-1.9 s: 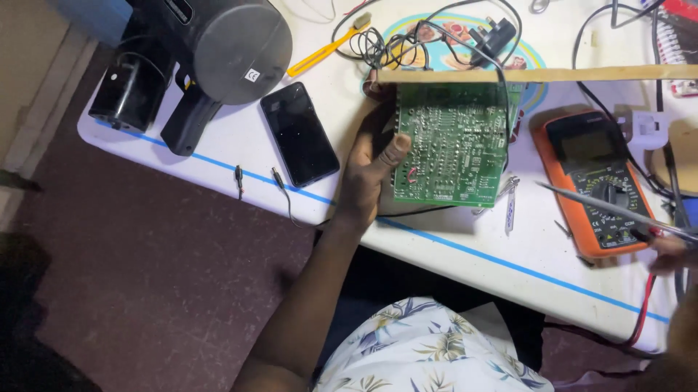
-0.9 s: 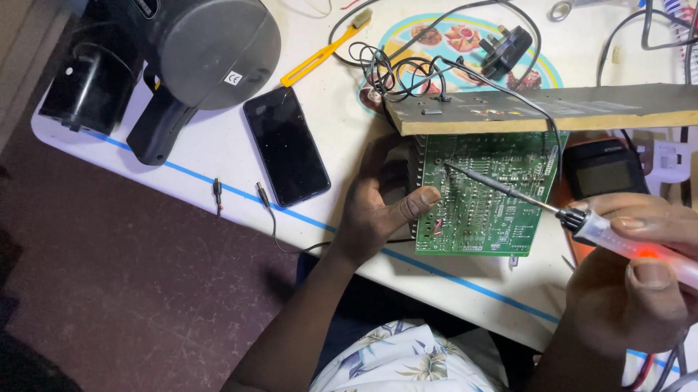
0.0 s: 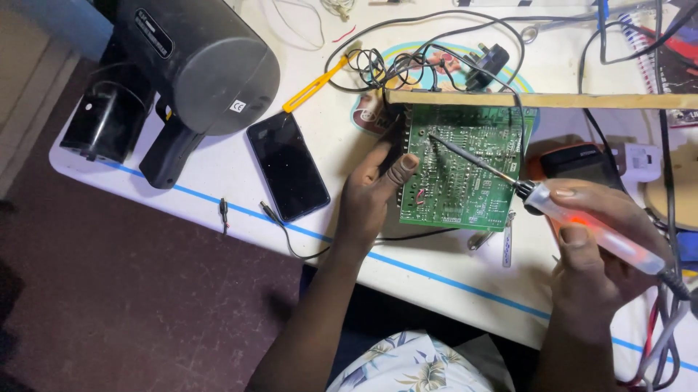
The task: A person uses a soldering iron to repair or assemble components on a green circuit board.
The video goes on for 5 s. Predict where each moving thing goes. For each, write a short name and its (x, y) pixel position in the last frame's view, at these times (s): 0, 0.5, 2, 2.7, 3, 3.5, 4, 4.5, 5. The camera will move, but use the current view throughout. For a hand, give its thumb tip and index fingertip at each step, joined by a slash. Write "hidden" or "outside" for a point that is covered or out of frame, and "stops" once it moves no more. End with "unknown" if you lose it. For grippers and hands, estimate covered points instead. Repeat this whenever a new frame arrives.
left hand: (411, 159)/(403, 142) (412, 161)/(409, 130) (413, 162)/(415, 132) stops

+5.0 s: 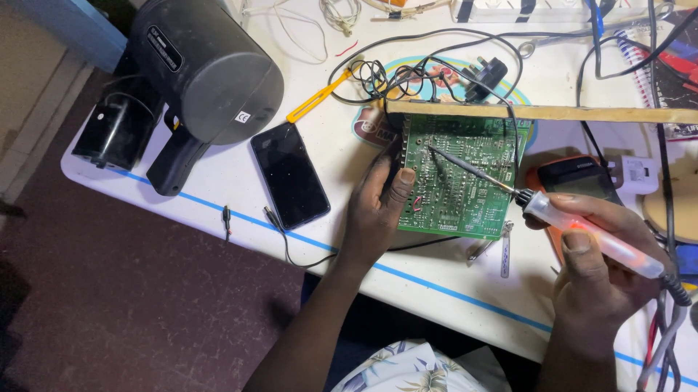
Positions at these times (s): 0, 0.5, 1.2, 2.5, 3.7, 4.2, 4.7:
left hand: (408, 170)/(411, 143) (408, 171)/(410, 142) (408, 171)/(411, 143) (408, 171)/(410, 143) (467, 35)/(476, 43) (453, 55)/(466, 57) (451, 94)/(474, 95)

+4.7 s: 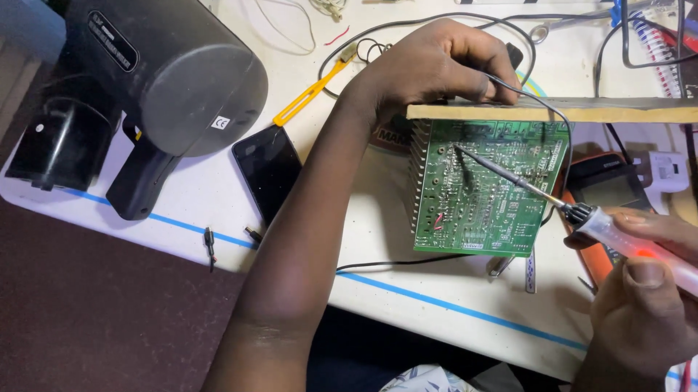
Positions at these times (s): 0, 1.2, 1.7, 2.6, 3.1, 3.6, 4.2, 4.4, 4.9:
soldering iron with translucent handle: (605, 229) (604, 223) (595, 231) (612, 221) (614, 224) (609, 229) (640, 189) (634, 192) (629, 199)
right hand: (645, 263)/(631, 225) (645, 251)/(629, 217) (630, 266)/(635, 234) (649, 252)/(637, 210) (659, 259)/(642, 219) (641, 274)/(632, 234) (682, 220)/(664, 196) (679, 222)/(655, 199) (669, 225)/(650, 197)

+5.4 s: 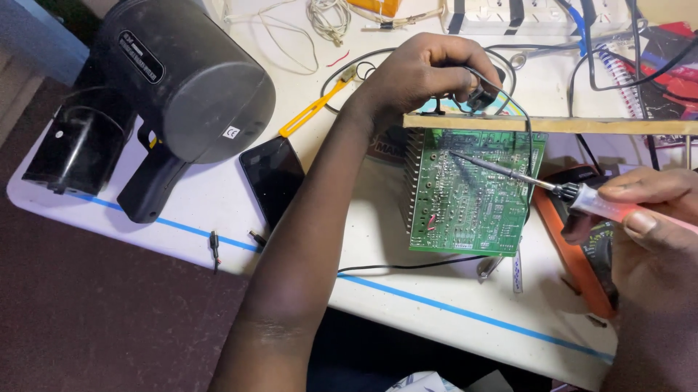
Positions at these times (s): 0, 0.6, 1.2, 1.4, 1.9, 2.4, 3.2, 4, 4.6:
soldering iron with translucent handle: (594, 201) outside outside outside (667, 199) (603, 192) (584, 180) (594, 195) (591, 199)
thin black adapter cable: (527, 120) (554, 122) (420, 301) (397, 259) (394, 218) (351, 257) stops
left hand: (471, 88)/(495, 90) (461, 95)/(496, 96) (361, 272)/(393, 280) (318, 197)/(347, 191) (361, 85)/(382, 81) (418, 65)/(435, 54) (411, 72)/(426, 63) (413, 72)/(431, 64) (414, 72)/(431, 64)
right hand: (633, 222)/(618, 194) outside outside outside outside/(694, 193) (641, 200)/(599, 177) (622, 176)/(590, 172) (631, 203)/(611, 187) (629, 214)/(611, 192)

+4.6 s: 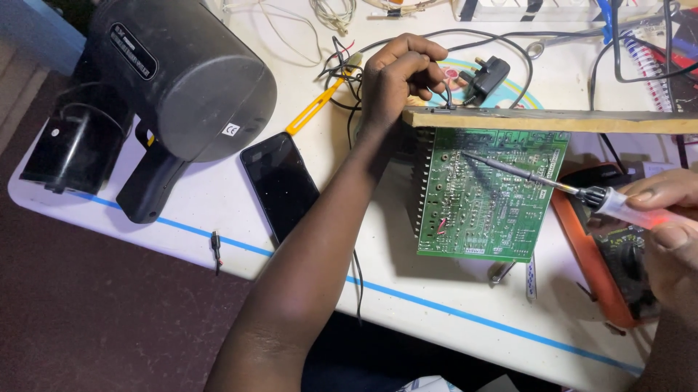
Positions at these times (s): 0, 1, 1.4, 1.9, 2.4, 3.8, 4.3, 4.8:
soldering iron with translucent handle: (618, 206) (619, 212) (609, 217) (606, 223) (608, 223) (604, 234) stops
right hand: (662, 224)/(641, 198) (662, 233)/(638, 214) (655, 237)/(627, 217) (650, 255)/(622, 232) (653, 255)/(625, 232) (643, 293)/(606, 261) (650, 292)/(611, 263) (646, 277)/(614, 259)

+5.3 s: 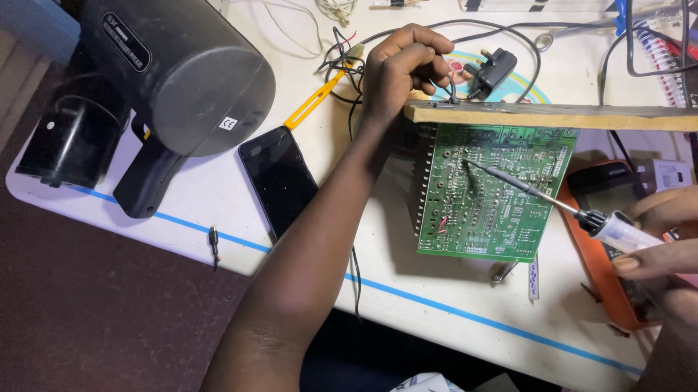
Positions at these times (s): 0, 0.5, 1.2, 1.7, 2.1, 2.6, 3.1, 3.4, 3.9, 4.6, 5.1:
right hand: (646, 266)/(623, 265) (651, 270)/(629, 262) (629, 261)/(633, 266) (673, 252)/(649, 243) (670, 250)/(646, 241) (662, 260)/(632, 251) (668, 258)/(640, 248) (659, 258)/(631, 248) (662, 264)/(630, 249) (666, 260)/(632, 250) (659, 260)/(628, 249)

